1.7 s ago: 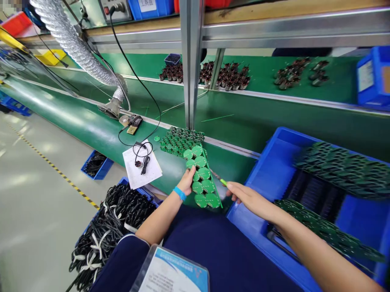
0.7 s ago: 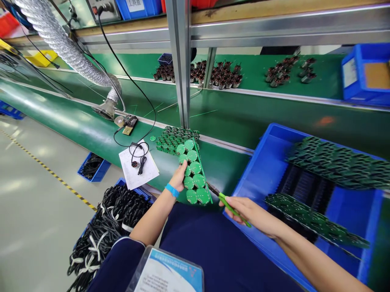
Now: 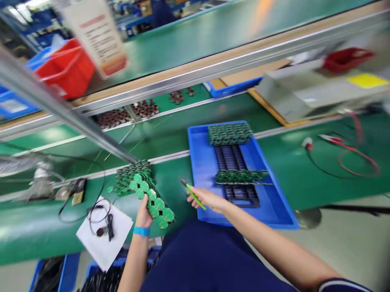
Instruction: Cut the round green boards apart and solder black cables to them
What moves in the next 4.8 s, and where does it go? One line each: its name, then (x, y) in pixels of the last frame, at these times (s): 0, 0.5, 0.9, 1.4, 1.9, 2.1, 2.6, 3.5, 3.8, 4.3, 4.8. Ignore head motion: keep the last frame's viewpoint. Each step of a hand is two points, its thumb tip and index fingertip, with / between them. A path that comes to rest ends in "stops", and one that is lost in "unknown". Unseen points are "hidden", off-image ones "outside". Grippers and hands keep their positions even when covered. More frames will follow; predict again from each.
green-handled cutters: (191, 193) (287, 216) (309, 221) (290, 195) (288, 193) (289, 192) (283, 185) (280, 185) (283, 189) (286, 193) (285, 192)
panels of round green boards: (152, 200) (240, 152) (250, 157) (251, 159) (245, 157) (245, 157) (241, 157) (242, 156) (239, 155) stops
left hand: (149, 192)/(152, 192) (243, 162)/(243, 148) (259, 168)/(252, 154) (249, 157)/(246, 154) (243, 142)/(238, 144) (240, 152)/(238, 151) (236, 152)/(233, 155) (238, 155)/(236, 155) (233, 156)/(234, 152) (233, 157)/(234, 155) (233, 139)/(235, 128)
right hand: (191, 185)/(189, 194) (295, 211)/(273, 209) (316, 217)/(294, 216) (295, 192)/(279, 194) (294, 188)/(278, 191) (294, 188)/(279, 191) (285, 181)/(273, 184) (280, 182)/(272, 185) (284, 186)/(274, 188) (285, 188)/(277, 191) (286, 188)/(277, 190)

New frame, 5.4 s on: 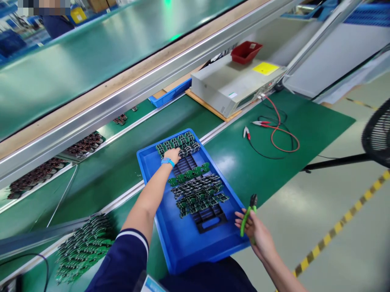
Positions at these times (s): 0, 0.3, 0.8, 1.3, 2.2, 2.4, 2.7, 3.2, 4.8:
green-handled cutters: (249, 213) (245, 195) (148, 235) (116, 275) outside outside outside (107, 280) (108, 247)
panels of round green boards: (182, 149) (187, 164) (143, 264) (108, 291) outside outside outside outside hidden
left hand: (180, 158)/(179, 152) (172, 169)/(176, 162) (126, 252)/(127, 243) (78, 278)/(105, 261) unknown
right hand: (248, 210)/(241, 210) (241, 194)/(236, 191) (141, 275)/(142, 246) outside/(120, 272) outside outside outside (98, 282)/(113, 279) (98, 244)/(106, 255)

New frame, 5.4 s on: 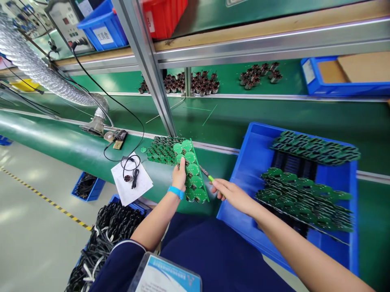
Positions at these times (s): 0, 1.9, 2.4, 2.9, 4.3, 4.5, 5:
green-handled cutters: (210, 178) (205, 194) (235, 179) (367, 289) (373, 182) (371, 182) (366, 178)
panels of round green boards: (191, 171) hidden (187, 176) (326, 152) (315, 170) (318, 170) (313, 166)
right hand: (211, 182)/(209, 188) (204, 190)/(202, 197) (242, 166)/(231, 174) outside/(337, 270) (358, 180)/(360, 180) (357, 182)/(357, 182) (358, 176)/(357, 178)

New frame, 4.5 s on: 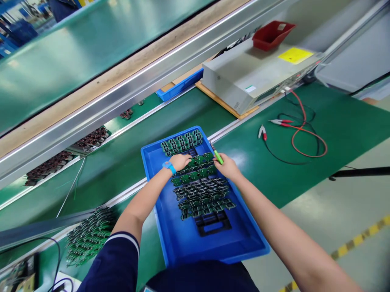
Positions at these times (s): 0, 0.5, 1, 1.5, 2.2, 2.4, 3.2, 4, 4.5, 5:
green-handled cutters: (216, 154) (213, 153) (214, 153) (227, 152) (246, 173) (199, 189) (120, 276) outside outside outside
panels of round green boards: (182, 142) (182, 142) (182, 142) (185, 141) (184, 144) (180, 195) (138, 254) (119, 268) outside (116, 279)
left hand: (191, 161)/(192, 159) (188, 155)/(187, 159) (191, 160)/(191, 161) (188, 148)/(185, 142) (177, 155)/(179, 147) (167, 208)/(171, 206) (86, 277)/(108, 253) outside outside unknown
right hand: (212, 159)/(213, 157) (210, 155)/(212, 154) (210, 157)/(212, 156) (220, 156)/(222, 156) (233, 174)/(234, 174) (199, 190)/(192, 191) outside/(122, 278) outside outside outside

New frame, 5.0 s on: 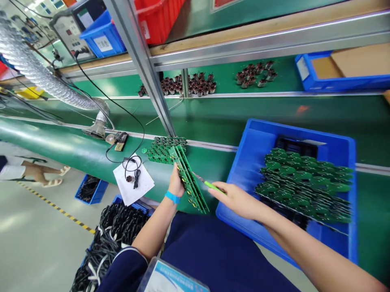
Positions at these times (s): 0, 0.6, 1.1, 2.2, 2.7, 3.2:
green-handled cutters: (208, 184) (207, 158) (199, 178) (204, 190) (221, 141) (207, 180)
thin green board edge strip: hidden hidden hidden (189, 181) (218, 124) (226, 120)
right hand: (208, 189)/(211, 196) (206, 152)/(202, 163) (199, 183)/(200, 189) (199, 185)/(199, 193) (216, 135)/(210, 146) (206, 184)/(210, 193)

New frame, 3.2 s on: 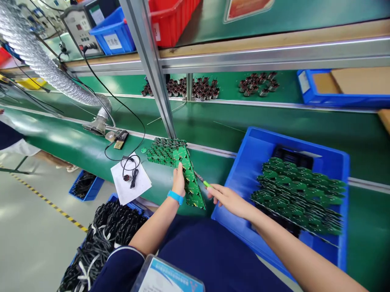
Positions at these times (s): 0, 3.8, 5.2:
panels of round green boards: (189, 177) (154, 199) (304, 171)
large blue plastic tray: (288, 204) (288, 204) (305, 205)
left hand: (180, 162)/(185, 167) (149, 189)/(151, 186) (231, 203)/(223, 190)
right hand: (206, 188)/(208, 198) (176, 198)/(172, 183) (357, 242)/(352, 239)

